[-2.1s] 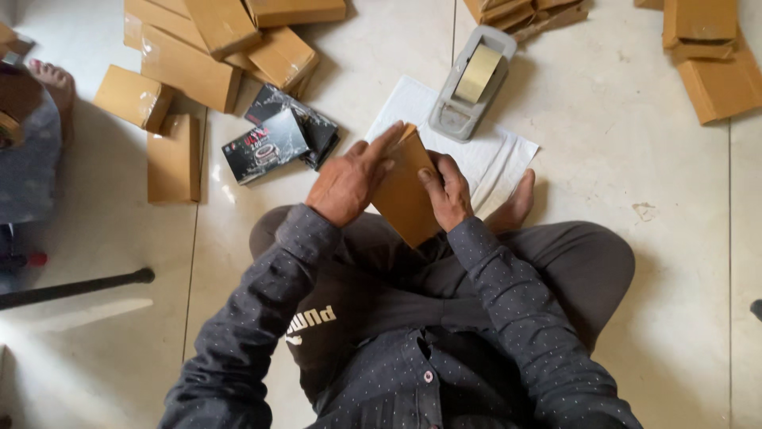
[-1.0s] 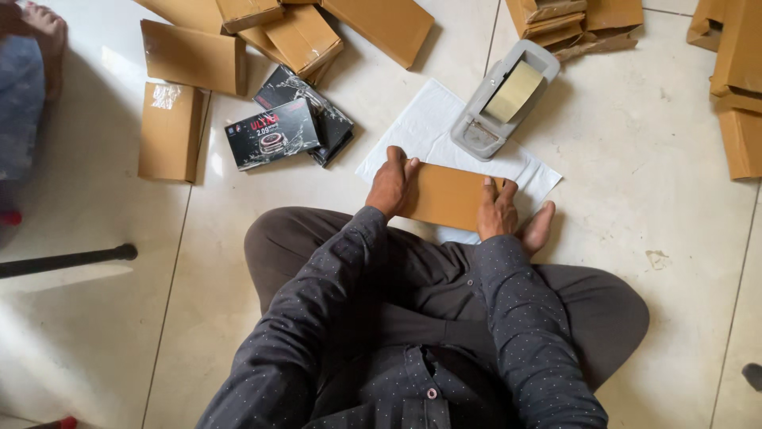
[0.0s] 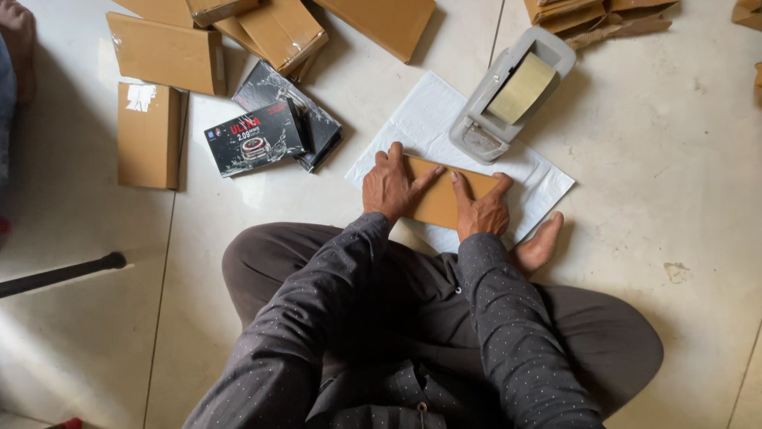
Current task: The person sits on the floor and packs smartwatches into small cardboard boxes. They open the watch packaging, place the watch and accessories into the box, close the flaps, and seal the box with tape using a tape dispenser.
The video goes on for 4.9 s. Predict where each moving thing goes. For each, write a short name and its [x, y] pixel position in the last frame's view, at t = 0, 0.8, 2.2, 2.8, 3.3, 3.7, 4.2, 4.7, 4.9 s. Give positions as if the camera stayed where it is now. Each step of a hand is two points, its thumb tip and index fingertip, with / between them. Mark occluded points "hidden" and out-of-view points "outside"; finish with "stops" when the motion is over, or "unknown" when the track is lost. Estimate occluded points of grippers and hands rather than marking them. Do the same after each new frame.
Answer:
closed brown cardboard box: [445, 195] [449, 187] [446, 197] [451, 173] [432, 182] [406, 174] hidden hidden hidden
open-ended brown cardboard box: [381, 19] [381, 19] [381, 19] [381, 19] [381, 19] [381, 19] [381, 19] [450, 85] [527, 266]
left hand: [441, 167]/[399, 156] [448, 170]/[407, 138] [420, 180]/[403, 150] [437, 151]/[414, 136] [400, 142]/[342, 131] [404, 208]/[381, 181] [373, 10]/[366, 37] [408, 113]/[413, 122] [446, 234]/[441, 209]
right hand: [456, 173]/[496, 175] [468, 166]/[503, 170] [431, 192]/[491, 170] [458, 162]/[494, 160] [475, 169]/[479, 170] [476, 212]/[463, 212] [453, 205]/[455, 203] [520, 177]/[505, 167] [491, 220]/[536, 166]

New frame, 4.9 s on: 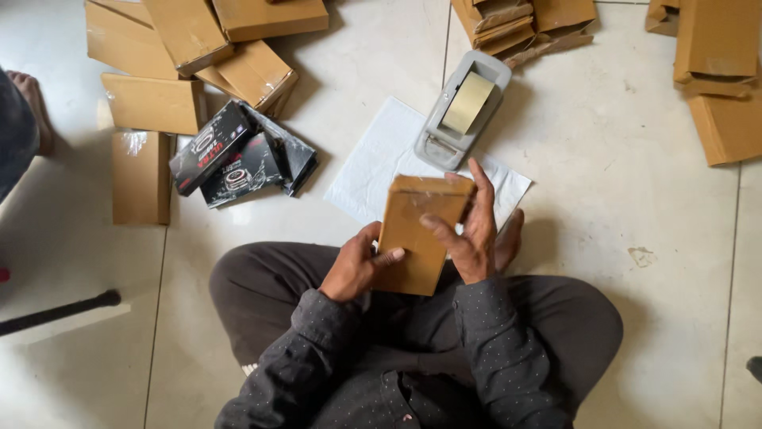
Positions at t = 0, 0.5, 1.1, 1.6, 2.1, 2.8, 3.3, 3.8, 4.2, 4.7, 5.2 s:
open-ended brown cardboard box: [417, 236] [466, 220] [452, 237] [437, 240] [436, 227] [552, 225] [534, 216] [525, 214] stops
black ULTRA smartwatch box: [242, 175] [242, 175] [242, 175] [242, 175] [249, 180] [393, 203] [409, 197] stops
black ULTRA smartwatch box: [287, 153] [287, 153] [287, 153] [287, 153] [287, 153] [287, 153] [287, 153] [272, 149] [330, 162] [385, 135] [368, 96]
black ULTRA smartwatch box with lift-off lid: [213, 147] [213, 147] [213, 147] [213, 147] [213, 147] [213, 147] [213, 147] [213, 147] [213, 147] [213, 147] [249, 186]
left hand: [405, 244]/[401, 224] [444, 231]/[422, 179] [429, 203]/[420, 206] [421, 189]/[419, 202] [239, 172]/[258, 183] [381, 196]/[376, 188] [323, 140]/[291, 144] [312, 168]/[245, 162] [362, 191]/[301, 161] [361, 146]/[320, 110] [257, 222]/[233, 167]
right hand: [435, 223]/[472, 174] [521, 213]/[503, 212] [480, 214]/[477, 209] [452, 219]/[473, 216] [493, 209]/[489, 223] [622, 221]/[601, 202] [599, 208]/[582, 193] [580, 209]/[571, 203] [578, 211]/[566, 207] [586, 208]/[570, 203] [574, 208]/[558, 205]

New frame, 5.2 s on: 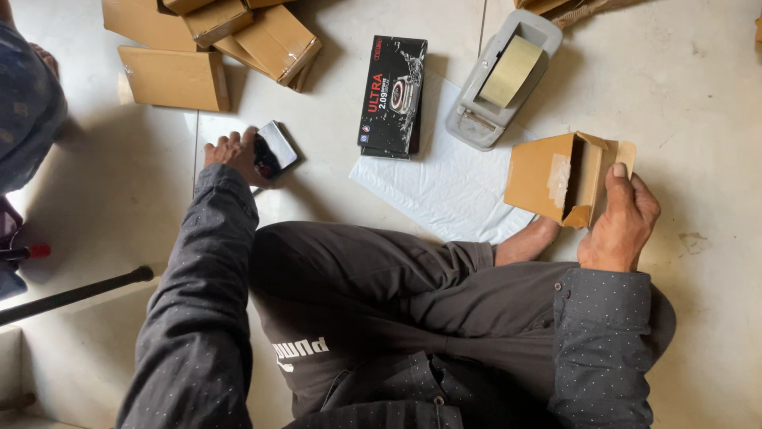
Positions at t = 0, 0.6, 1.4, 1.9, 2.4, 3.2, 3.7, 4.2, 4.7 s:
open-ended brown cardboard box: [562, 179] [569, 178] [578, 165] [589, 162] [676, 119] [684, 119] [611, 104] stops
black ULTRA smartwatch box with lift-off lid: [264, 153] [412, 94] [415, 89] [415, 89] [415, 89] [415, 89] [415, 89] [403, 85] [397, 80]
grey tape dispenser: [504, 80] [504, 80] [498, 75] [484, 54] [494, 55] stops
white plastic mailer bag: [446, 173] [446, 173] [446, 173] [446, 173] [473, 155] [490, 153] [480, 154] stops
left hand: [277, 192]/[252, 136] [420, 98]/[358, 60] [500, 133]/[460, 103] [513, 110]/[453, 78] [486, 227]/[478, 173] [493, 226]/[495, 180] [466, 221]/[455, 215] [418, 122]/[377, 97] [421, 122]/[368, 87]
right hand: [620, 167]/[602, 164] [621, 170]/[607, 177] [642, 165]/[622, 155] [647, 162]/[628, 149] [667, 175]/[682, 150] [654, 174]/[673, 149] [581, 173]/[558, 172] [486, 212]/[493, 202] [491, 199]/[502, 187]

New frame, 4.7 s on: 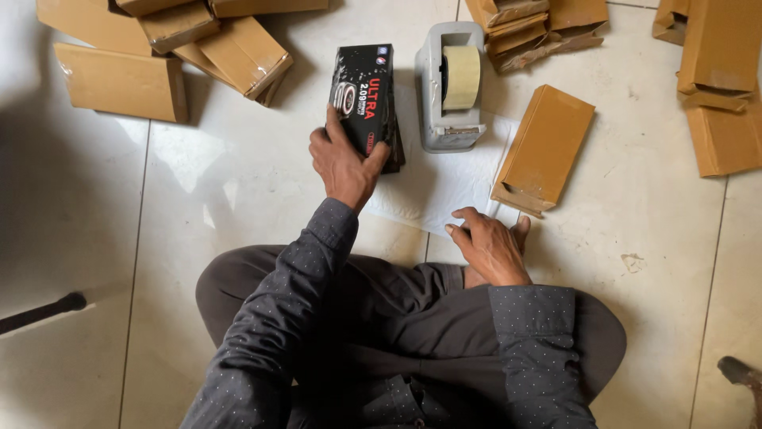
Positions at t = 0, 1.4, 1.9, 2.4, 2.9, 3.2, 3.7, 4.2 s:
black ULTRA smartwatch box with lift-off lid: [362, 105] [447, 213] [447, 223] [421, 199] [420, 189] [409, 183] [396, 181] [400, 173]
white watch box tray: hidden hidden [458, 225] [451, 201] [502, 172] [507, 162] [512, 175] [494, 179]
smartwatch body: hidden hidden hidden [464, 169] [459, 189] [455, 202] stops
long black ribbed watch strap: hidden hidden hidden [437, 219] [495, 190] [479, 220] stops
left hand: [383, 147]/[328, 107] [436, 226]/[432, 211] [445, 236]/[428, 192] [410, 208]/[424, 189] [435, 206]/[399, 159] [424, 201]/[386, 159] [387, 191]/[401, 168] [369, 173]/[378, 160]
right hand: [450, 227]/[459, 214] [443, 216]/[459, 194] [466, 220]/[451, 186] [485, 199]/[481, 187] [502, 193]/[522, 172] [511, 181]/[528, 162] [531, 182]/[530, 177] [508, 183]/[506, 172]

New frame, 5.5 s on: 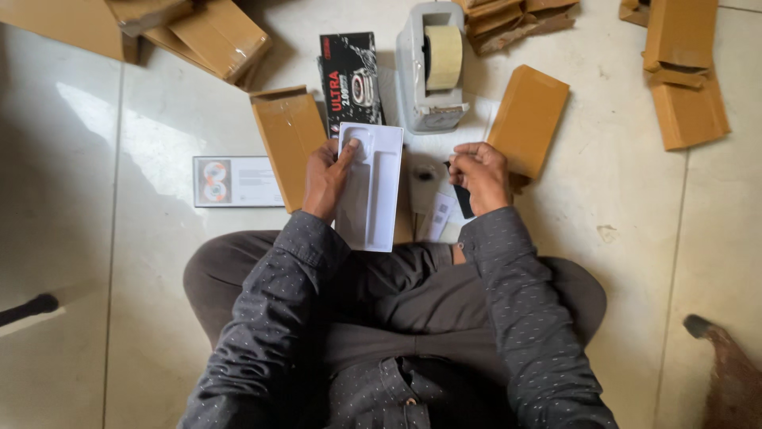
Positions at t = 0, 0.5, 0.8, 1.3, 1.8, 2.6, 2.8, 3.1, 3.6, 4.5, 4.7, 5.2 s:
white watch box tray: [368, 187] [337, 165] [356, 182] [390, 216] [391, 214] [395, 226] [397, 220] [398, 217] [398, 208] [372, 183] [373, 184] [402, 198]
smartwatch body: [424, 174] [414, 185] [422, 169] [443, 159] [463, 138] [388, 157] [373, 160] [362, 151] [357, 152] [338, 134] [336, 135] [351, 144]
left hand: [355, 142]/[358, 157] [309, 124]/[315, 137] [336, 136]/[340, 151] [387, 170]/[388, 181] [386, 167]/[389, 176] [390, 170]/[396, 182] [386, 166]/[397, 178] [384, 163]/[396, 177] [395, 172]/[391, 166] [362, 147]/[359, 151] [362, 149]/[360, 152] [379, 160]/[386, 163]
right hand: [454, 160]/[455, 152] [418, 187]/[427, 164] [443, 162]/[433, 153] [488, 151]/[452, 154] [478, 157]/[447, 153] [432, 183]/[417, 166] [428, 188]/[400, 184] [431, 183]/[415, 159] [450, 168]/[446, 151] [454, 182]/[455, 166] [458, 191]/[468, 180] [473, 179]/[469, 173]

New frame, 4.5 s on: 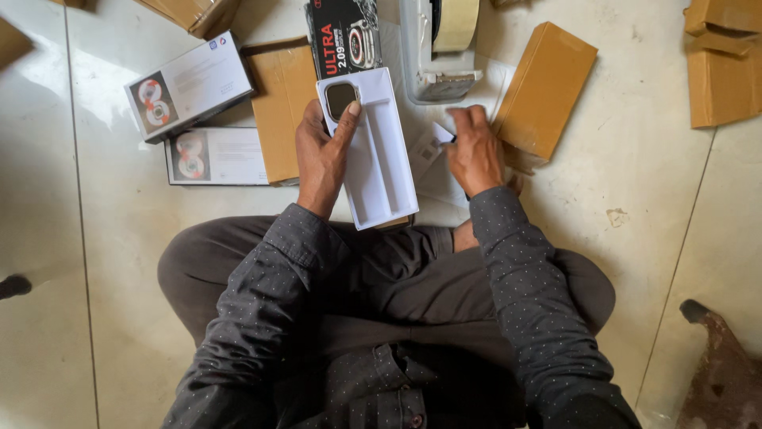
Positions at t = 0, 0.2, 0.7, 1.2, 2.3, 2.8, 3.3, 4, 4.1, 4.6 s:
white watch box tray: [367, 149] [368, 150] [400, 166] [407, 167] [374, 151] [389, 158] [377, 150] [381, 145] [388, 146] [337, 114]
smartwatch body: [342, 100] [342, 102] [380, 119] [389, 119] [351, 105] [369, 109] [350, 105] [354, 104] [360, 105] [293, 79]
long black ribbed watch strap: [458, 160] [458, 159] [472, 156] [429, 177] [394, 156] [406, 167] [396, 150] [397, 146] [400, 138] [359, 114]
black watch strap with buckle: hidden hidden [478, 185] hidden [462, 142] [424, 163] [401, 160] [402, 155] [405, 149] [368, 126]
white charging cable: hidden hidden hidden hidden [488, 177] [492, 170] [495, 165] [442, 151] [409, 162] [349, 148]
left hand: [357, 107]/[352, 110] [356, 109]/[353, 112] [375, 122]/[382, 125] [378, 122]/[388, 137] [338, 105]/[349, 121] [358, 109]/[366, 131] [339, 106]/[354, 118] [344, 109]/[354, 117] [351, 111]/[357, 125] [281, 93]/[298, 94]
right hand: [454, 147]/[456, 130] [456, 156]/[468, 145] [481, 148]/[476, 140] [426, 166]/[441, 165] [474, 141]/[464, 133] [429, 152]/[432, 151] [506, 151]/[516, 150] [440, 158]/[456, 144] [408, 164]/[420, 156] [592, 89]/[582, 74]

